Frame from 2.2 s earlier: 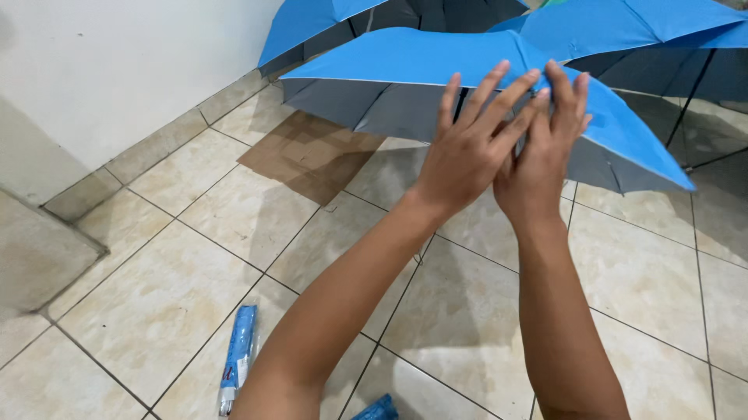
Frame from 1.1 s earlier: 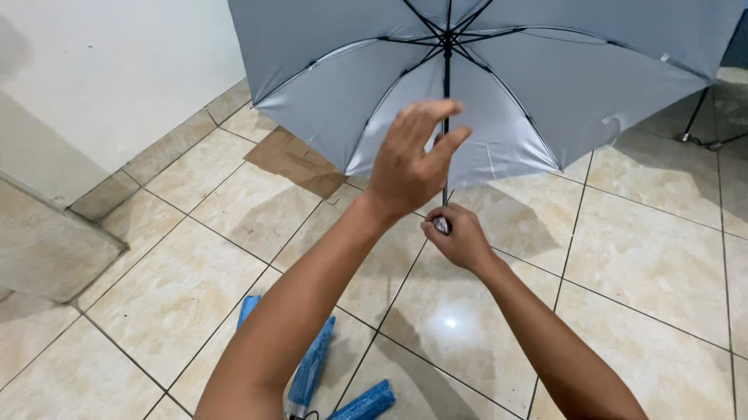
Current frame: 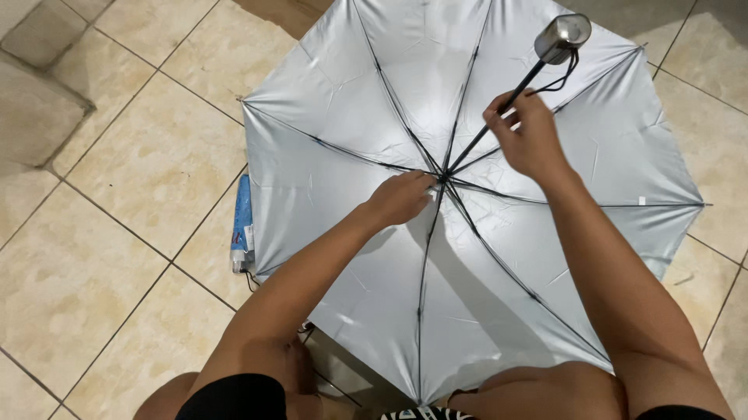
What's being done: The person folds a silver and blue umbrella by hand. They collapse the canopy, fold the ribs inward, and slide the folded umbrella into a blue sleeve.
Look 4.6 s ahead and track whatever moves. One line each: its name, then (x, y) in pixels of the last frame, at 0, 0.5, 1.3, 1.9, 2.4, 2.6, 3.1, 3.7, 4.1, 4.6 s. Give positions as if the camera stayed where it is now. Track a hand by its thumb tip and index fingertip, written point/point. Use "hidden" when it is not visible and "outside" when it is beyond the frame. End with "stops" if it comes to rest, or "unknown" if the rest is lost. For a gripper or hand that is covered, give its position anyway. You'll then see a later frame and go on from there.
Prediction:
blue and silver folding umbrella: (456, 181) (447, 184) (444, 185) (443, 177) (419, 182) (420, 181) (415, 181) (428, 169) (432, 161) (429, 156)
left hand: (429, 197)/(432, 185) (391, 216)/(396, 211) (423, 200)/(427, 196) (429, 181)/(428, 172) (489, 125)/(489, 111) (477, 116)/(469, 126) (461, 110)/(460, 118) (421, 204)/(422, 186) (434, 186)/(427, 190) (425, 175)/(420, 170)
right hand: (487, 114)/(491, 110) (452, 177)/(449, 168) (440, 179)/(444, 167) (440, 153)/(445, 148) (428, 164)/(423, 167) (433, 169)/(442, 175) (430, 160)/(438, 158) (444, 143)/(458, 147) (441, 145)/(446, 137) (429, 157)/(437, 151)

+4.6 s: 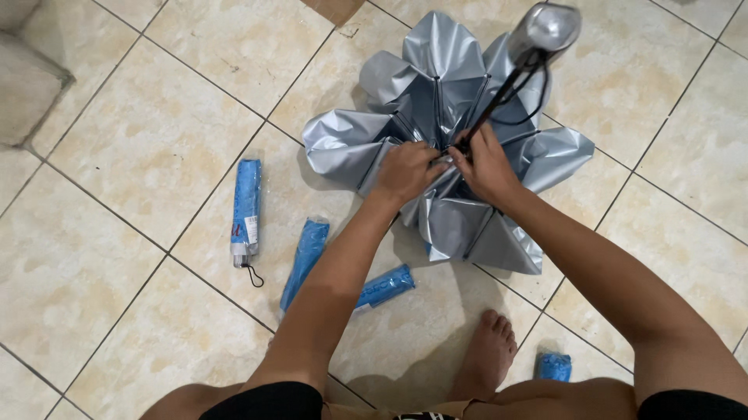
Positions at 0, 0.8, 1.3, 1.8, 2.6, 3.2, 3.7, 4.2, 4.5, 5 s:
blue and silver folding umbrella: (450, 146) (463, 140) (474, 133) (473, 129) (439, 147) (440, 145) (470, 164) (476, 176) (478, 172) (471, 172)
left hand: (444, 167)/(437, 160) (418, 138)/(400, 139) (441, 169)/(464, 136) (455, 196)/(469, 154) (399, 177)/(408, 175) (409, 165)/(391, 169) (443, 194)/(457, 170) (459, 214)/(481, 202) (454, 210)/(476, 196) (424, 205)/(422, 195)
right hand: (450, 147)/(460, 140) (484, 121)/(490, 122) (456, 133)/(467, 127) (469, 119)/(479, 121) (460, 144)/(467, 148) (460, 161)/(465, 158) (476, 168)/(477, 168) (482, 187)/(491, 181) (482, 180)/(492, 187) (481, 172)/(487, 177)

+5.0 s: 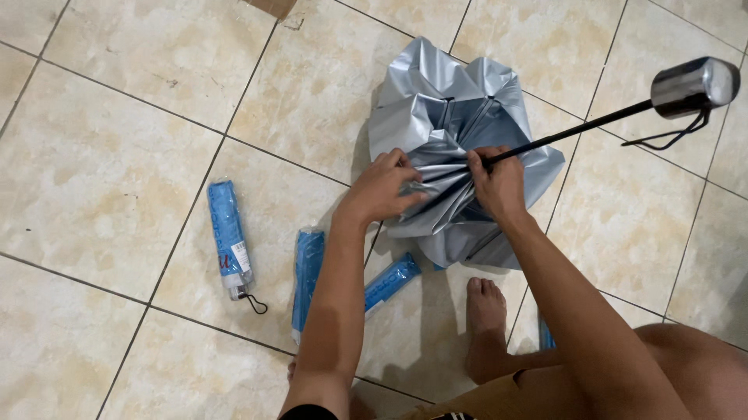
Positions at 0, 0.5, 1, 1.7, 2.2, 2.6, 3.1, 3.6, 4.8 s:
blue and silver folding umbrella: (462, 154) (477, 137) (496, 131) (496, 133) (524, 138) (527, 132) (507, 121) (491, 132) (478, 149)
left hand: (425, 196)/(419, 186) (414, 160)/(385, 150) (381, 156)/(382, 153) (444, 172)/(451, 146) (459, 205)/(465, 183) (463, 197)/(468, 179) (482, 188)/(483, 175) (424, 158)/(427, 154) (439, 214)/(474, 162)
right hand: (469, 152)/(474, 154) (508, 123)/(511, 126) (525, 118)/(524, 122) (518, 117)/(521, 125) (540, 115)/(538, 117) (555, 106)/(555, 112) (528, 115)/(533, 121) (504, 133)/(512, 136) (472, 143)/(487, 150)

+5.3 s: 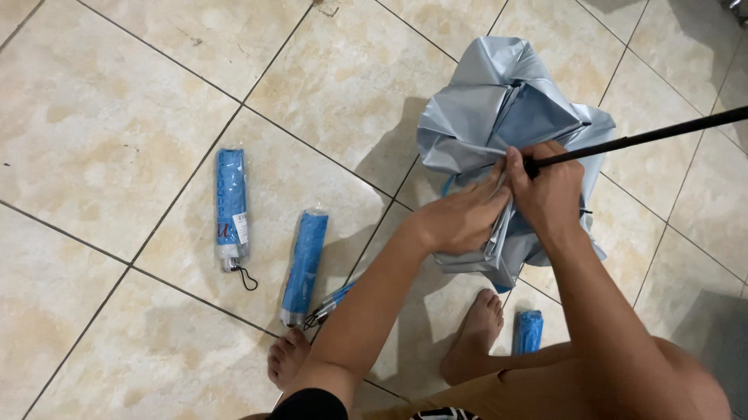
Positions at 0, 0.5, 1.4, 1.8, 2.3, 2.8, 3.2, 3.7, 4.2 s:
blue and silver folding umbrella: (512, 157) (507, 153) (548, 154) (549, 153) (540, 151) (545, 156) (543, 164) (547, 163) (554, 163)
left hand: (491, 223)/(523, 170) (467, 161)/(486, 153) (475, 131)/(481, 123) (489, 134)/(464, 133) (487, 206)/(548, 150) (509, 163)/(542, 163) (460, 139)/(460, 140) (465, 142)/(475, 128) (466, 160)/(459, 165)
right hand: (508, 150)/(521, 161) (524, 165)/(536, 167) (572, 156)/(573, 158) (564, 155)/(566, 158) (538, 149)/(548, 134) (530, 157)/(539, 153) (535, 172)/(547, 167) (541, 167)/(551, 165) (562, 168)/(561, 167)

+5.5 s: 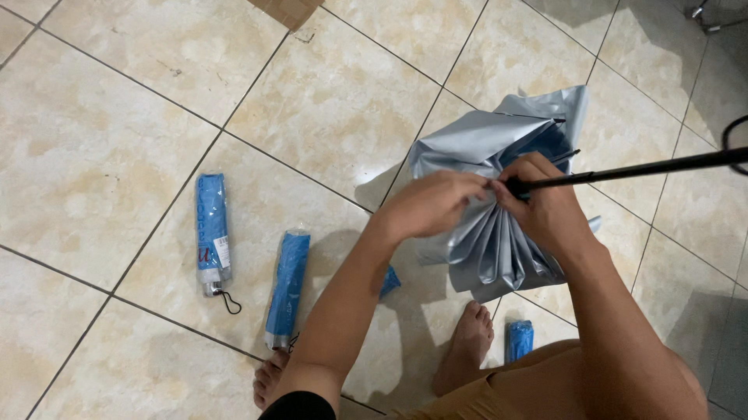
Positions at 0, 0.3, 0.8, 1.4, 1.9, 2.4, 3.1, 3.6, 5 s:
blue and silver folding umbrella: (503, 189) (493, 196) (501, 207) (505, 196) (518, 167) (513, 166) (515, 193) (509, 177) (506, 188)
left hand: (461, 203)/(485, 207) (449, 172)/(467, 184) (424, 163)/(422, 168) (440, 142)/(445, 145) (451, 191)/(446, 199) (484, 239)/(474, 235) (506, 259)/(499, 263) (535, 256)/(534, 245) (445, 169)/(453, 147)
right hand: (489, 183)/(501, 181) (487, 209)/(491, 202) (509, 220)/(512, 217) (516, 204)/(523, 201) (537, 164)/(548, 169) (531, 164)/(541, 164) (528, 171)/(530, 168) (505, 181)/(507, 178) (532, 207)/(534, 202)

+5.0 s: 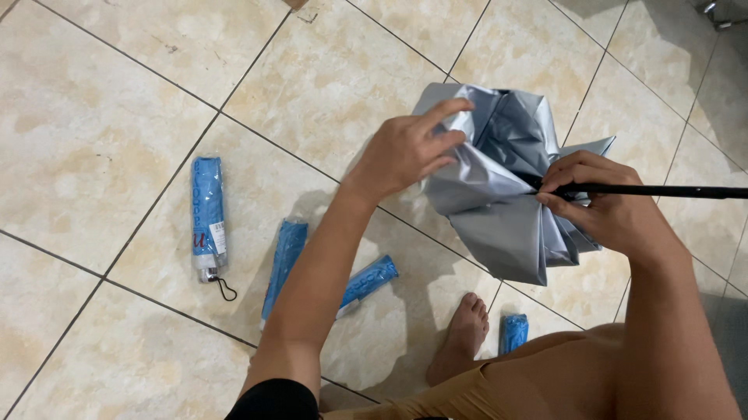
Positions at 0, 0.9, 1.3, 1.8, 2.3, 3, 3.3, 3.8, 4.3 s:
blue and silver folding umbrella: (514, 181) (515, 186) (524, 187) (479, 175) (448, 166) (497, 181) (508, 179) (530, 188) (527, 171)
left hand: (451, 160)/(461, 137) (451, 133)/(461, 129) (455, 165)/(434, 163) (448, 211)/(462, 153) (442, 230)/(439, 174) (499, 194)/(505, 187) (529, 215)/(528, 159) (529, 199)/(535, 165) (524, 195)/(520, 166)
right hand: (540, 201)/(542, 197) (546, 207)/(548, 202) (542, 200)/(546, 195) (494, 192)/(497, 181) (440, 171)/(454, 165) (538, 137)/(550, 147) (549, 139)/(558, 150) (553, 148)/(553, 158) (517, 219)/(551, 154)

